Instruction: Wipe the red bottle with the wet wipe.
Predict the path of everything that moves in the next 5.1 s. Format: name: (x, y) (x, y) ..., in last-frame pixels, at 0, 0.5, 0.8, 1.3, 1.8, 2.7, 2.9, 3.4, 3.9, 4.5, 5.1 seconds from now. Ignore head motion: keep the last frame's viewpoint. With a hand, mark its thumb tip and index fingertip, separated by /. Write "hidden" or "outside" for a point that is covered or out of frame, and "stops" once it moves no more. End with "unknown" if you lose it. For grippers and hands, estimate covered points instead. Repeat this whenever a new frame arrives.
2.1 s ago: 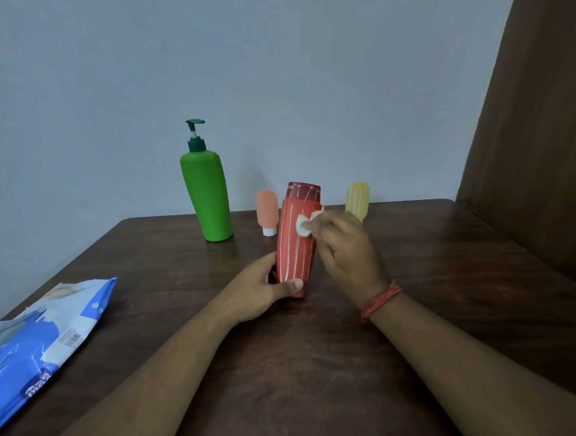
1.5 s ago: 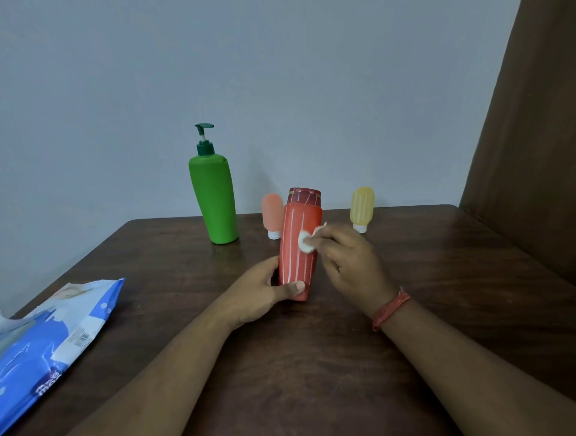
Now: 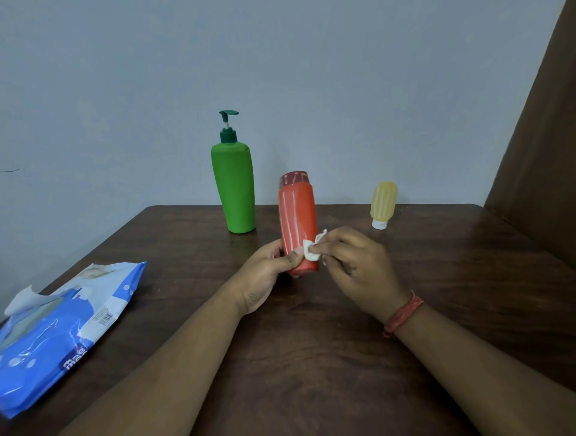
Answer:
red bottle: (298, 222) (318, 235) (327, 240) (332, 242) (334, 242) (345, 247) (349, 243) (341, 242) (340, 242) (334, 241) (319, 231)
white wet wipe: (312, 248) (329, 234) (348, 212) (348, 202) (366, 201) (373, 200) (377, 188) (356, 206) (363, 204) (347, 213) (325, 229)
left hand: (303, 251)/(311, 244) (319, 268)/(319, 253) (323, 277)/(320, 256) (329, 282)/(323, 251) (331, 281)/(322, 252) (338, 283)/(329, 267) (337, 285)/(328, 267) (337, 283)/(326, 256) (334, 280)/(326, 256) (332, 277)/(322, 257) (318, 262)/(318, 251)
right hand: (327, 252)/(313, 245) (340, 238)/(331, 234) (359, 222)/(352, 207) (359, 214)/(351, 195) (376, 210)/(366, 194) (371, 224)/(368, 192) (383, 199)/(379, 187) (367, 225)/(357, 199) (367, 217)/(360, 200) (359, 214)/(348, 209) (336, 236)/(326, 225)

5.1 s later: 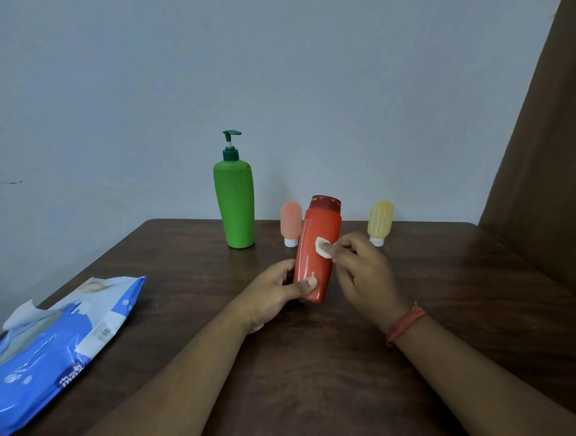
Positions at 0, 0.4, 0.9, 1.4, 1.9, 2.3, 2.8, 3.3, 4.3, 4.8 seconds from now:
red bottle: (318, 248) (309, 246) (314, 241) (318, 244) (326, 249) (318, 242) (329, 249) (334, 256) (338, 254) (334, 247)
white wet wipe: (323, 247) (317, 253) (315, 252) (301, 276) (315, 256) (309, 280) (322, 250) (333, 242) (320, 254) (297, 274)
left hand: (316, 280)/(316, 268) (309, 267)/(315, 267) (287, 253)/(314, 256) (295, 260)/(314, 259) (300, 263)/(316, 263) (293, 258)/(314, 261) (300, 262)/(315, 266) (308, 266)/(320, 272) (307, 259)/(322, 269) (291, 253)/(310, 265)
right hand: (333, 254)/(324, 243) (327, 262)/(315, 246) (324, 260)/(312, 247) (312, 280)/(300, 273) (327, 264)/(315, 252) (321, 285)/(309, 281) (342, 257)/(329, 251) (347, 251)/(339, 250) (330, 268)/(316, 249) (309, 287)/(291, 267)

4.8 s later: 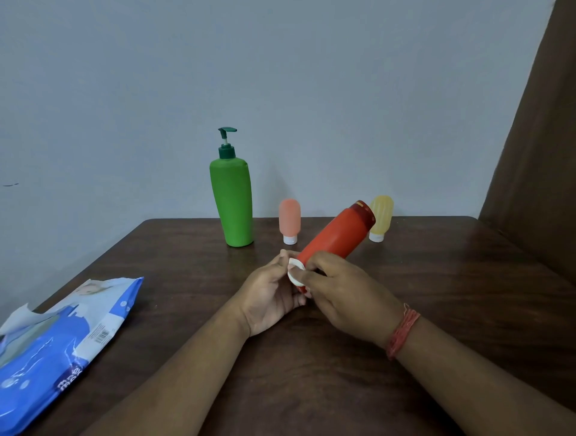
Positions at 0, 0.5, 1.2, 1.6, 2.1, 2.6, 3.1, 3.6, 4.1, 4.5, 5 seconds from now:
red bottle: (333, 244) (326, 238) (325, 241) (339, 252) (329, 244) (326, 248) (326, 248) (327, 249) (325, 249) (325, 249) (310, 235)
white wet wipe: (296, 271) (297, 284) (337, 232) (383, 211) (377, 205) (383, 221) (383, 222) (384, 220) (386, 224) (375, 214) (365, 222)
left hand: (289, 250)/(309, 262) (290, 255)/(308, 260) (295, 256)/(314, 261) (304, 262)/(323, 267) (322, 279)/(315, 257) (316, 279)/(312, 259) (315, 280)/(312, 261) (318, 281)/(313, 261) (314, 280)/(312, 261) (315, 281)/(314, 260) (303, 268)/(303, 250)
right hand: (309, 285)/(290, 264) (301, 293)/(290, 279) (352, 234)/(338, 225) (392, 227)/(373, 201) (370, 214)/(364, 191) (369, 223)/(373, 212) (362, 228)/(368, 210) (364, 227)/(370, 213) (361, 228)/(375, 223) (359, 222)/(357, 202) (371, 201)/(367, 201)

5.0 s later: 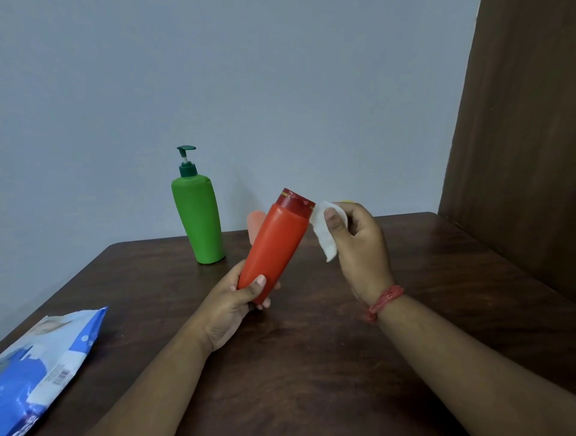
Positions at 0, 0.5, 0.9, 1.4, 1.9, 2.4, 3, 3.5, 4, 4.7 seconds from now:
red bottle: (275, 245) (282, 250) (288, 244) (284, 240) (275, 233) (262, 226) (268, 233) (260, 237) (260, 235) (291, 251)
white wet wipe: (325, 228) (316, 237) (313, 238) (302, 256) (289, 267) (271, 272) (279, 272) (268, 269) (268, 263) (301, 235)
left hand: (270, 279)/(270, 261) (273, 280)/(277, 264) (281, 275)/(288, 268) (284, 271)/(293, 266) (279, 264)/(290, 260) (247, 248)/(280, 250) (255, 252)/(288, 254) (250, 259)/(280, 258) (241, 260)/(275, 256) (271, 268)/(292, 270)
right hand: (328, 208)/(325, 208) (319, 225)/(312, 205) (325, 226)/(308, 209) (306, 246)/(302, 230) (288, 261)/(291, 256) (265, 278)/(272, 268) (269, 281)/(278, 264) (278, 279)/(266, 271) (282, 278)/(267, 264) (317, 246)/(299, 234)

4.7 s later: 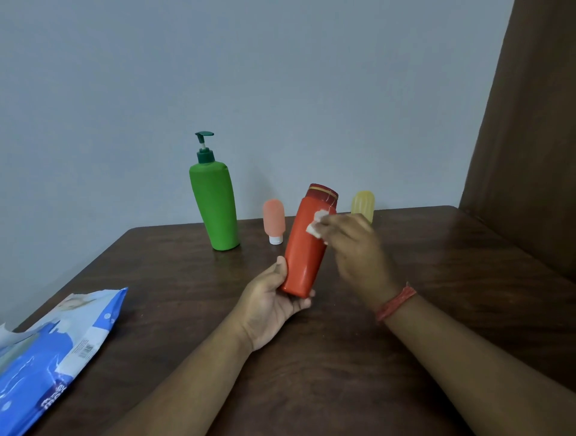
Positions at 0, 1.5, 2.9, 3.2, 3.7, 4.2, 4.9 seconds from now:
red bottle: (308, 241) (307, 239) (317, 247) (330, 256) (330, 255) (322, 251) (291, 233)
white wet wipe: (318, 225) (319, 230) (339, 230) (341, 210) (365, 215) (352, 223) (311, 255)
left hand: (288, 257)/(308, 259) (289, 257)/(309, 259) (302, 266)/(317, 269) (322, 280)/(328, 276) (316, 277)/(324, 273) (309, 275)/(322, 275) (286, 258)/(304, 254)
right hand: (334, 237)/(316, 223) (321, 235)/(316, 231) (344, 229)/(336, 226) (352, 212)/(343, 207) (369, 209)/(364, 203) (353, 212)/(349, 204) (308, 250)/(310, 244)

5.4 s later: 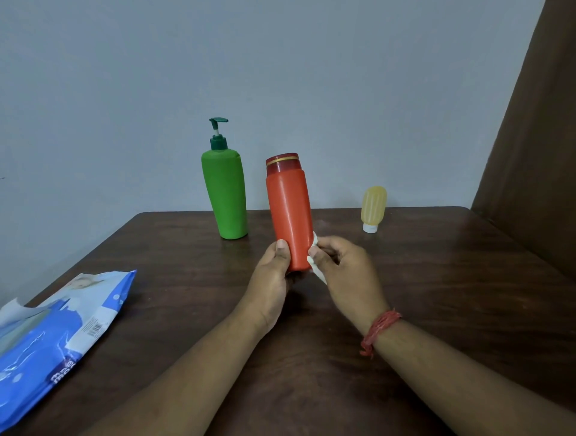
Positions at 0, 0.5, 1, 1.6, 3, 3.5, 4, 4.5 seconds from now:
red bottle: (290, 212) (301, 212) (293, 207) (276, 210) (321, 245) (324, 246) (321, 243) (311, 239)
white wet wipe: (316, 260) (306, 278) (300, 273) (329, 240) (320, 190) (315, 187) (334, 186) (339, 222)
left hand: (281, 239)/(303, 236) (297, 241)/(302, 247) (290, 239)/(296, 250) (282, 237)/(290, 235) (319, 275)/(316, 266) (319, 273)/(318, 267) (319, 275)/(316, 262) (315, 271)/(321, 252)
right hand: (310, 247)/(306, 241) (313, 263)/(301, 259) (306, 271)/(289, 266) (338, 232)/(331, 233) (334, 194)/(318, 186) (331, 203)/(323, 191) (328, 204)/(322, 205) (327, 225)/(317, 221)

